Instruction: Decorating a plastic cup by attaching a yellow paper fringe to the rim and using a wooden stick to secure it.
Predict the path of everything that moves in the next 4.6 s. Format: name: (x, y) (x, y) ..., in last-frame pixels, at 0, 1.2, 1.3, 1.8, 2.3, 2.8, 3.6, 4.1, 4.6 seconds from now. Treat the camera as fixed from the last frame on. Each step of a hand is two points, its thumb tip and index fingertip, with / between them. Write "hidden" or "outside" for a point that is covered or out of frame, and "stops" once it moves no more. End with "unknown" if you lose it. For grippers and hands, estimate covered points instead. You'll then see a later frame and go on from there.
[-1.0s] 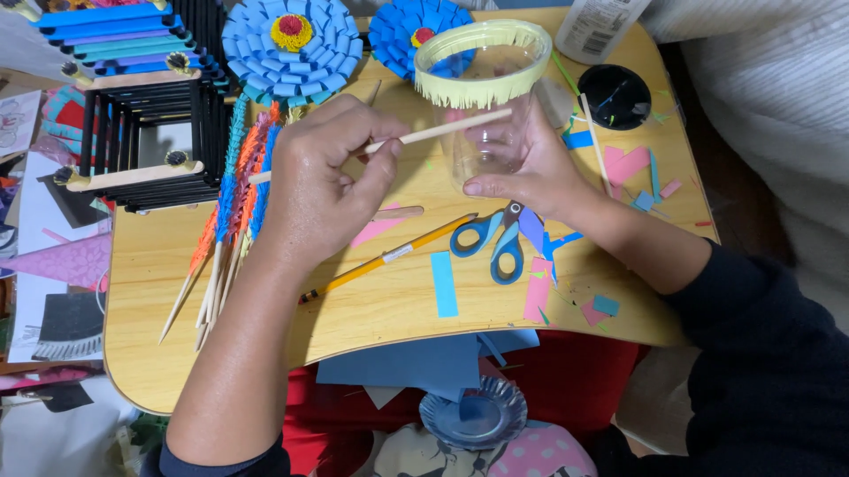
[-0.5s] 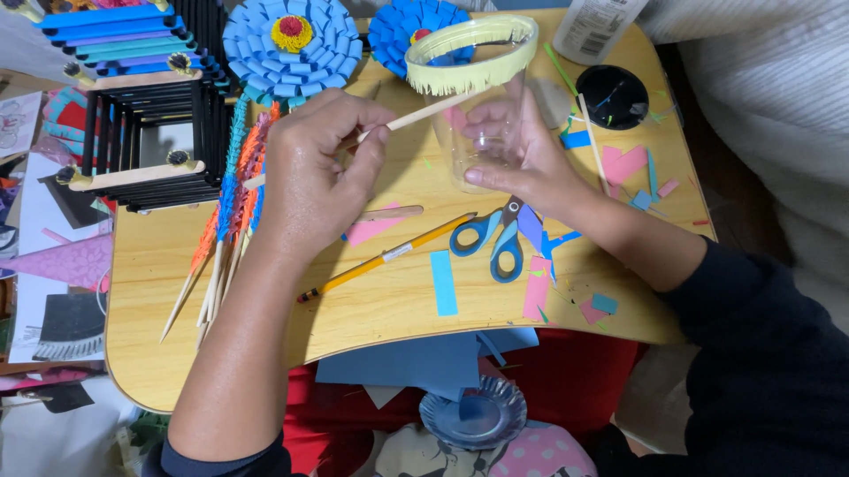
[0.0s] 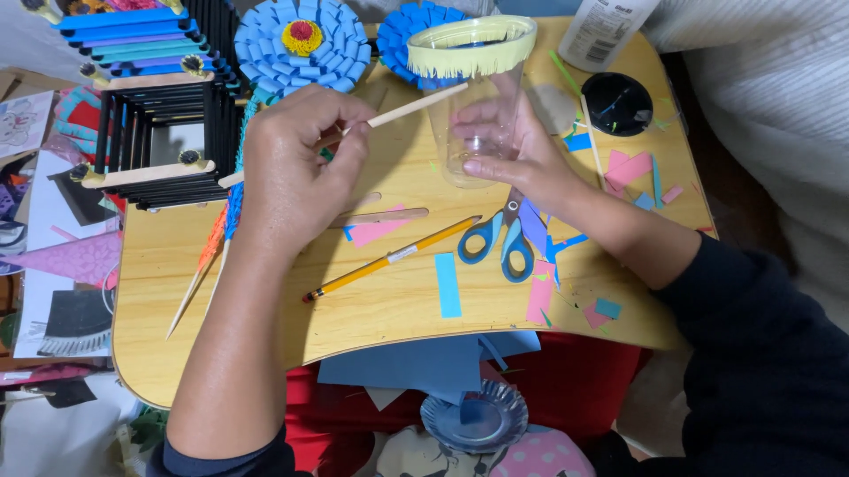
clear plastic cup with yellow paper fringe: (474, 98) (470, 104) (470, 105) (477, 100) (492, 87) (482, 101) (474, 104) stops
wooden stick: (345, 133) (356, 138) (349, 141) (375, 135) (357, 152) (367, 137) (357, 139) (367, 127) (354, 135)
left hand: (355, 129)/(371, 132) (363, 134)/(376, 141) (359, 136)/(373, 143) (373, 130)/(389, 134) (384, 147)/(387, 155) (386, 127)/(391, 133) (380, 128)/(385, 136) (381, 118)/(387, 124) (373, 123)/(379, 134)
right hand: (464, 166)/(486, 71) (463, 177)/(487, 75) (464, 178)/(486, 78) (459, 185)/(497, 67) (465, 168)/(507, 56) (467, 180)/(500, 75) (462, 186)/(499, 72) (461, 185)/(502, 70) (467, 175)/(498, 71)

